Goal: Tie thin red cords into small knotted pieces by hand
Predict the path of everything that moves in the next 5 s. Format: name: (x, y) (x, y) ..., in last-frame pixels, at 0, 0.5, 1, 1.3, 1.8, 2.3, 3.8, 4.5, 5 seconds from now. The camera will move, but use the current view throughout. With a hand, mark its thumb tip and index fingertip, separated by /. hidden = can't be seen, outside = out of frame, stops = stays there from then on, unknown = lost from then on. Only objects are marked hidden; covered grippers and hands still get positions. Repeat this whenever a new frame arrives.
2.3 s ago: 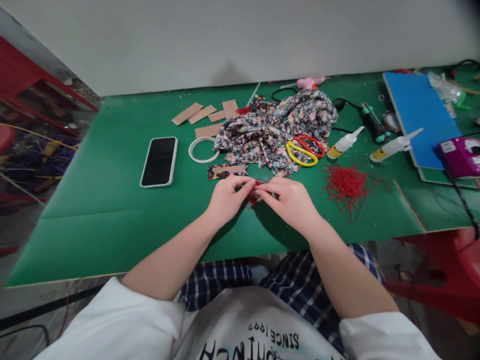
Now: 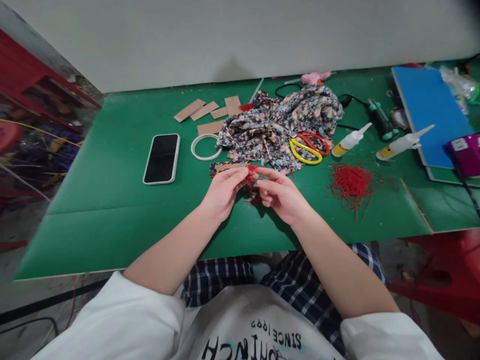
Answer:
bundle of thin red cords: (251, 177) (252, 176) (250, 175) (251, 174) (251, 174) (252, 175) (269, 196) (256, 184) (254, 180)
left hand: (251, 169)/(253, 172) (251, 170)/(253, 173) (249, 169)/(251, 170) (250, 168)/(252, 170) (249, 169)/(253, 171) (251, 170)/(254, 172) (266, 198)/(272, 201) (254, 178)/(257, 179) (250, 174)/(253, 175)
right hand: (258, 182)/(254, 171) (258, 175)/(256, 177) (255, 180)/(255, 181) (259, 180)/(252, 176) (250, 185)/(249, 180) (250, 184)/(250, 184) (277, 183)/(263, 181) (258, 185)/(268, 187) (251, 189)/(255, 187)

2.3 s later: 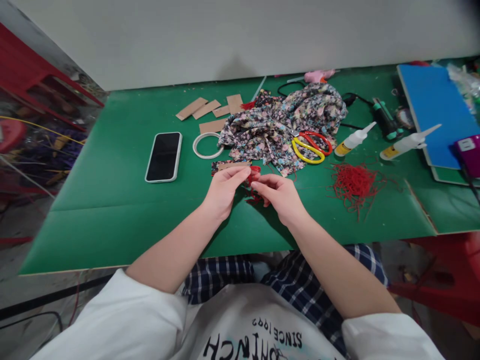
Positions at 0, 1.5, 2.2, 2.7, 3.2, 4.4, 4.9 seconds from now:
bundle of thin red cords: (254, 174) (271, 195) (258, 183) (256, 179) (256, 180) (259, 185) (254, 189)
left hand: (253, 169)/(256, 171) (268, 197)/(273, 200) (256, 177)/(259, 178) (252, 173)/(255, 174) (254, 174)/(256, 175) (259, 181)/(261, 185) (254, 180)/(259, 182)
right hand: (251, 183)/(252, 183) (279, 182)/(265, 180) (260, 184)/(270, 186) (253, 188)/(256, 186) (257, 184)/(257, 181) (264, 173)/(261, 180) (286, 177)/(294, 196)

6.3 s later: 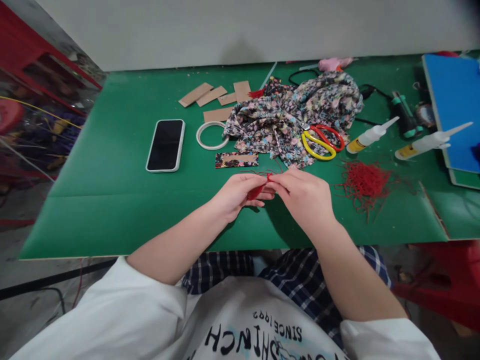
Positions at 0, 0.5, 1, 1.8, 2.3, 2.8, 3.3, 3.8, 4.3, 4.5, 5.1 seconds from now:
bundle of thin red cords: (261, 186) (261, 179) (277, 189) (283, 196) (280, 196) (279, 196) (281, 197) (283, 200) (282, 200) (280, 194) (274, 187)
left hand: (268, 179)/(271, 184) (267, 173)/(266, 180) (276, 189)/(275, 195) (273, 193)/(277, 200) (273, 192)/(275, 198) (280, 191)/(275, 198) (281, 194)/(273, 201) (285, 199)/(279, 203) (285, 198)/(279, 202) (281, 192)/(276, 195) (275, 185)/(273, 191)
right hand: (271, 181)/(272, 183) (262, 193)/(263, 173) (275, 195)/(267, 174) (289, 183)/(276, 179) (282, 193)/(282, 197) (285, 188)/(287, 191) (285, 188)/(284, 190) (278, 189)/(280, 192) (272, 186)/(274, 193) (280, 175)/(276, 181) (283, 186)/(282, 180)

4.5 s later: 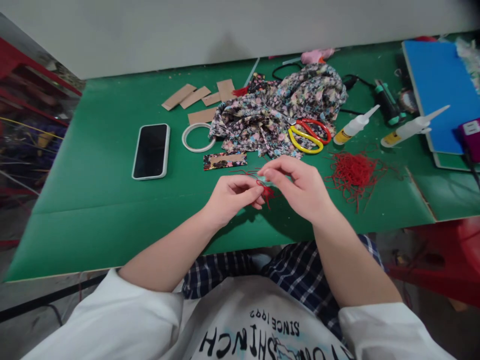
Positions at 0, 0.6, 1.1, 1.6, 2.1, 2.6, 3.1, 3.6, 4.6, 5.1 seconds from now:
bundle of thin red cords: (266, 192) (260, 185) (258, 181) (250, 175) (249, 173) (249, 173) (251, 179) (272, 199) (257, 203) (257, 209)
left hand: (267, 189)/(263, 193) (262, 184)/(260, 189) (259, 179)/(257, 183) (249, 168)/(250, 173) (249, 168)/(250, 171) (249, 168)/(249, 171) (251, 171)/(251, 176) (270, 202)/(270, 208) (252, 203)/(253, 214) (252, 206)/(251, 219)
right hand: (265, 172)/(262, 180) (268, 183)/(267, 178) (275, 176)/(268, 178) (246, 185)/(249, 181) (247, 187)/(248, 191) (247, 191)/(249, 195) (261, 188)/(261, 192) (268, 183)/(270, 189) (266, 201)/(267, 198) (274, 192)/(277, 184)

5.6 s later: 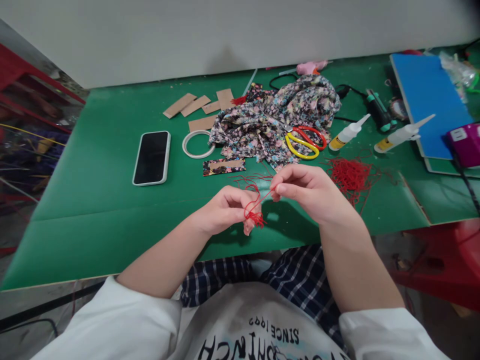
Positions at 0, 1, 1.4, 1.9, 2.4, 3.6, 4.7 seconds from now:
bundle of thin red cords: (255, 217) (267, 233) (269, 242) (273, 251) (276, 259) (269, 217) (260, 209)
left hand: (251, 214)/(247, 226) (267, 234)/(263, 238) (263, 243)/(265, 250) (262, 248)/(265, 260) (262, 254)/(259, 267) (262, 216)/(264, 225) (262, 197)/(272, 212)
right hand: (273, 190)/(273, 189) (268, 211)/(270, 216) (268, 223)/(270, 226) (270, 231)/(268, 234) (270, 241)/(269, 241) (273, 198)/(277, 202) (282, 175)/(287, 180)

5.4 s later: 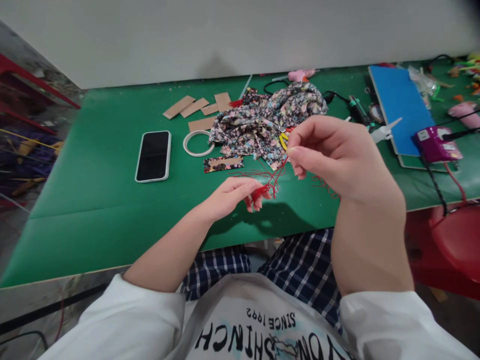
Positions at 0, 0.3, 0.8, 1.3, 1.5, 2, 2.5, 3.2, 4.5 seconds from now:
bundle of thin red cords: (260, 192) (260, 192) (257, 191) (249, 182) (252, 181) (263, 181) (281, 169) (288, 143) (300, 158)
single thin red cord: (281, 171) (278, 170) (283, 161) (295, 178) (291, 170) (293, 183) (293, 185) (293, 184) (290, 180)
left hand: (260, 182)/(268, 198) (259, 181)/(268, 199) (264, 183)/(262, 196) (254, 171)/(251, 183) (255, 171)/(251, 183) (267, 169)/(264, 182) (286, 159)/(283, 171) (292, 133)/(287, 147) (305, 153)/(300, 166)
right hand: (288, 152)/(295, 157) (284, 154)/(290, 158) (296, 135)/(298, 143) (303, 165)/(305, 167) (308, 160)/(308, 161) (304, 167)/(304, 172) (314, 162)/(308, 162) (306, 168)/(302, 169) (309, 171)/(301, 181)

